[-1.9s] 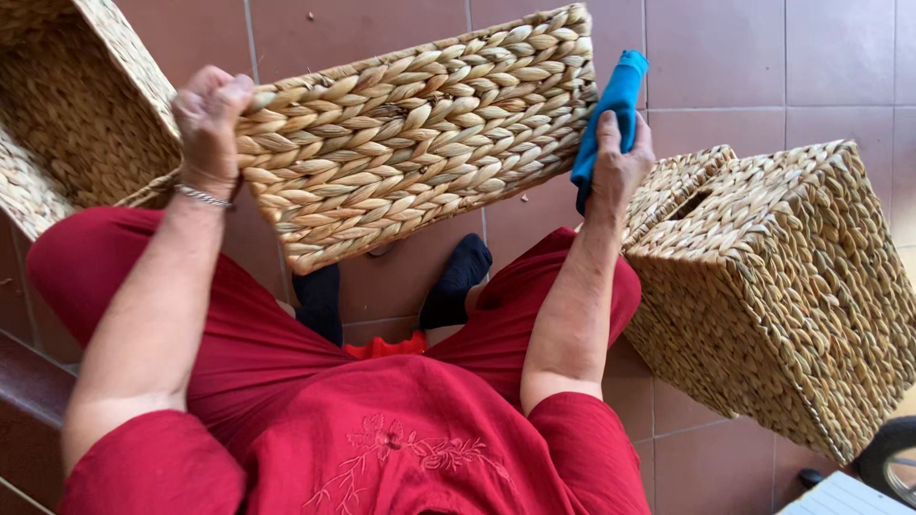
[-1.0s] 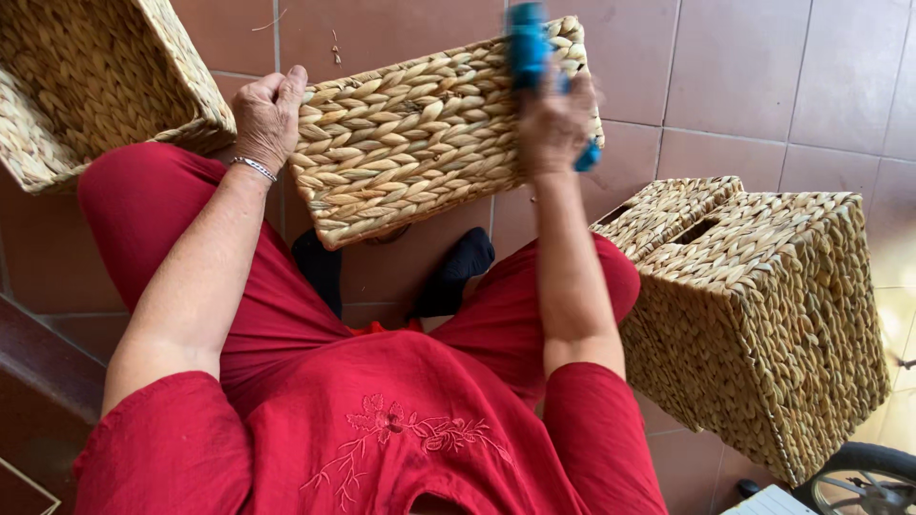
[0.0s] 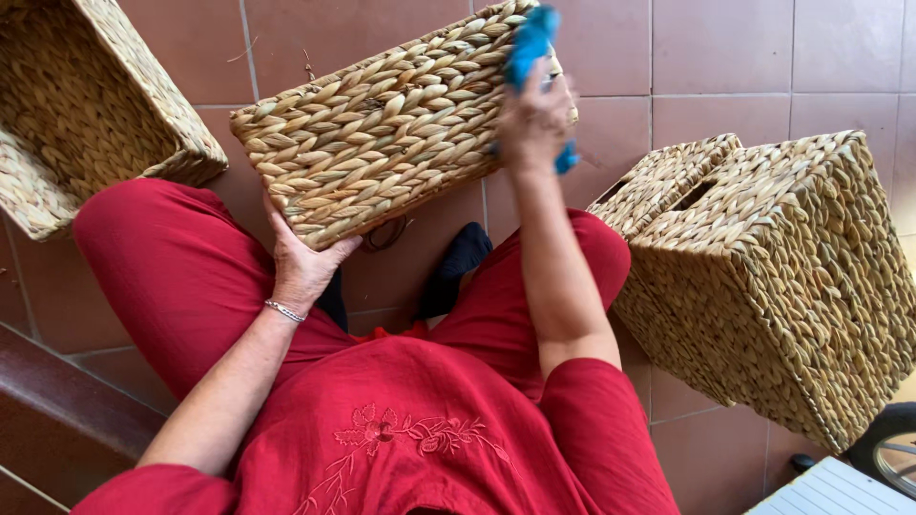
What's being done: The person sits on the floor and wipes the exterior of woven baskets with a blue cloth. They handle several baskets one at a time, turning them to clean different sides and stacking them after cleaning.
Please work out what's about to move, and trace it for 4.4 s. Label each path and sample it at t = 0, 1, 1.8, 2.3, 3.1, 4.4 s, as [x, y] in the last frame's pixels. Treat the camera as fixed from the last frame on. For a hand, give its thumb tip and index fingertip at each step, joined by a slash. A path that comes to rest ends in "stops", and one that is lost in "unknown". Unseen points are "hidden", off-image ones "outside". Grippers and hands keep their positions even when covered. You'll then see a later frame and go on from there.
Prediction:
blue cloth: [535, 79] [568, 96] [549, 58] [407, 150] [399, 173] [406, 86]
woven rectangular basket: [401, 126] [411, 108] [446, 103] [444, 138] [425, 137] [451, 133]
left hand: [359, 242]/[269, 187] [357, 217]/[303, 172] [364, 144]/[314, 109] [384, 218]/[318, 142] [365, 251]/[303, 168] [384, 254]/[317, 176]
right hand: [508, 86]/[539, 55] [581, 66]/[576, 57] [533, 57]/[572, 26] [397, 172]/[391, 126] [389, 177]/[392, 141] [394, 102]/[395, 36]

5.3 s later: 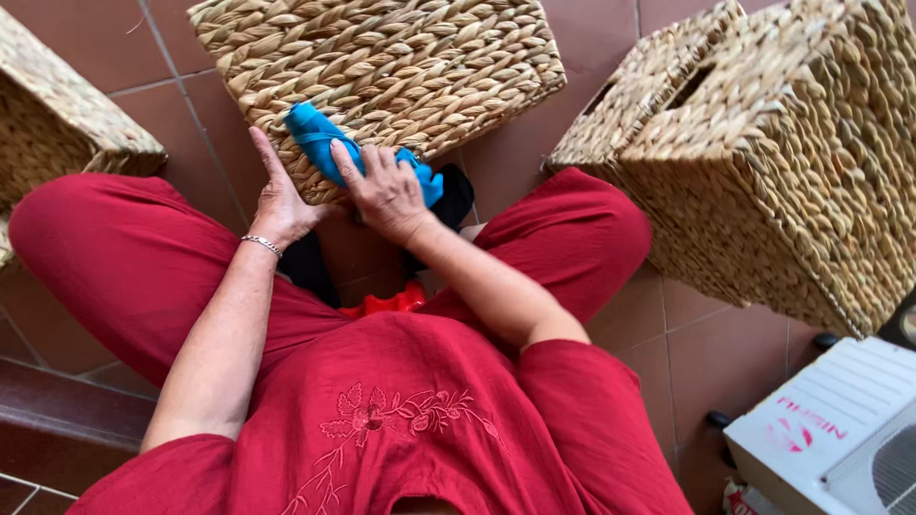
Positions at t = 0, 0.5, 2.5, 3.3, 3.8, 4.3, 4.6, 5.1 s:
blue cloth: [351, 157] [572, 79] [827, 358] outside outside [775, 33] outside outside
woven rectangular basket: [379, 79] [361, 75] [800, 249] outside [775, 11] stops
woven rectangular basket: [54, 122] [54, 122] [54, 122] [54, 122] [54, 122] [54, 122] [29, 105] [37, 19]
left hand: [342, 207]/[244, 131] [309, 172]/[255, 150] [891, 110]/[848, 91] [554, 37]/[560, 22] outside [106, 70]/[5, 58] [109, 69]/[61, 81] outside
right hand: [366, 174]/[340, 132] [568, 43]/[576, 39] outside outside outside unknown

